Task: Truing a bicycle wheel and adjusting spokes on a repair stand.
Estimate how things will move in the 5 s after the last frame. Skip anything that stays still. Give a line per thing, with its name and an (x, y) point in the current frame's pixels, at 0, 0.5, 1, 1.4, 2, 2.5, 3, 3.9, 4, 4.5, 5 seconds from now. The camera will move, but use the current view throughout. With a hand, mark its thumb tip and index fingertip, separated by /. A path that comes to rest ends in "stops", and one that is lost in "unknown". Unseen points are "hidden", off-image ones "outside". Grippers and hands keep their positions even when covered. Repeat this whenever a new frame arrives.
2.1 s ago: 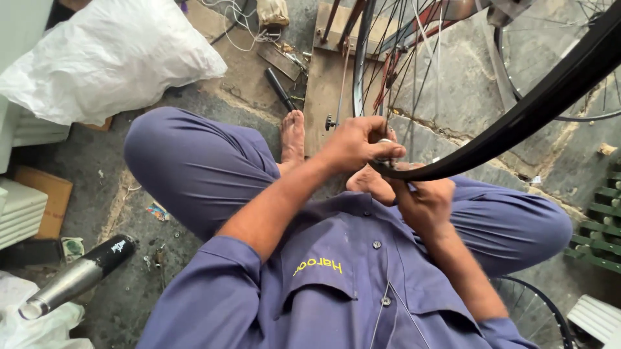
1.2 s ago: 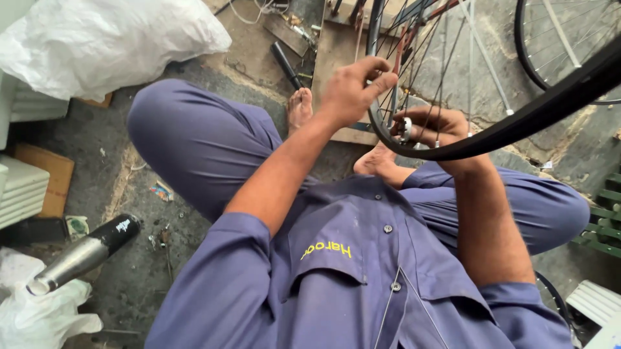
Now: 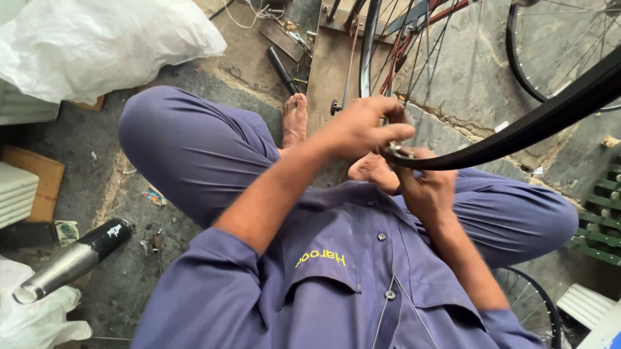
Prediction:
black-rimmed spoked bicycle wheel: (466, 58) (466, 58) (463, 60) (458, 67) (456, 70) (468, 46) (484, 24) (454, 29) (445, 30) (433, 34) (470, 83)
small round metal spoke wrench: (398, 149) (399, 137) (399, 139) (410, 121) (384, 127) (394, 138) (400, 128) (377, 131) (391, 122) (391, 130) (413, 109)
left hand: (404, 133)/(398, 118) (409, 131)/(397, 110) (407, 153)/(403, 133) (390, 100)/(389, 95) (391, 106)/(392, 100) (401, 125)/(388, 113) (408, 129)/(388, 119) (377, 100)/(364, 69) (383, 114)/(374, 80) (383, 123)/(375, 86) (476, 149)/(480, 117)
right hand: (393, 158)/(399, 151) (387, 155)/(393, 148) (414, 150)/(411, 130) (415, 126)/(414, 108) (386, 129)/(385, 115) (382, 153)/(390, 148) (383, 150)/(392, 141) (370, 140)/(373, 120) (384, 131)/(396, 112) (401, 123)/(412, 108) (419, 116)/(419, 104)

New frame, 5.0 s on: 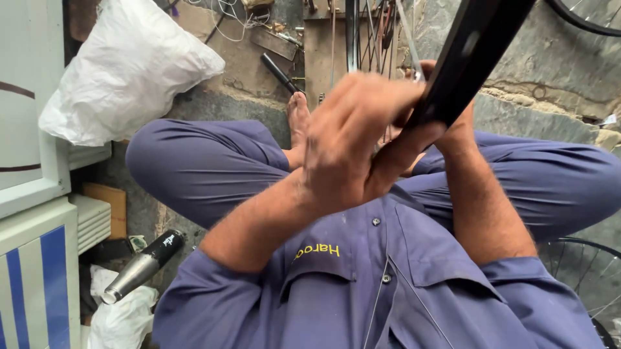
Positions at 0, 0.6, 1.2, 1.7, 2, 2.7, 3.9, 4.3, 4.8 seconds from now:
black-rimmed spoked bicycle wheel: (412, 53) (420, 60) (421, 61) (423, 55) (438, 39) (456, 31) (457, 29) (464, 28) (463, 24)
small round metal spoke wrench: (415, 75) (412, 78) (411, 80) (410, 83) (400, 88) (384, 104) stops
left hand: (439, 127)/(427, 93) (359, 149)/(359, 128) (361, 150)/(361, 130) (368, 155)/(365, 133) (354, 107)/(354, 89) (391, 80)/(388, 56) (388, 70)/(364, 30) (392, 80)/(373, 35) (393, 85)/(378, 38)
right hand: (422, 83)/(424, 67) (403, 92)/(417, 68) (400, 92)/(413, 69) (398, 95)/(411, 70) (394, 102)/(399, 77) (390, 103)/(382, 92) (387, 105)/(379, 97) (387, 96)/(385, 87) (389, 106)/(381, 93)

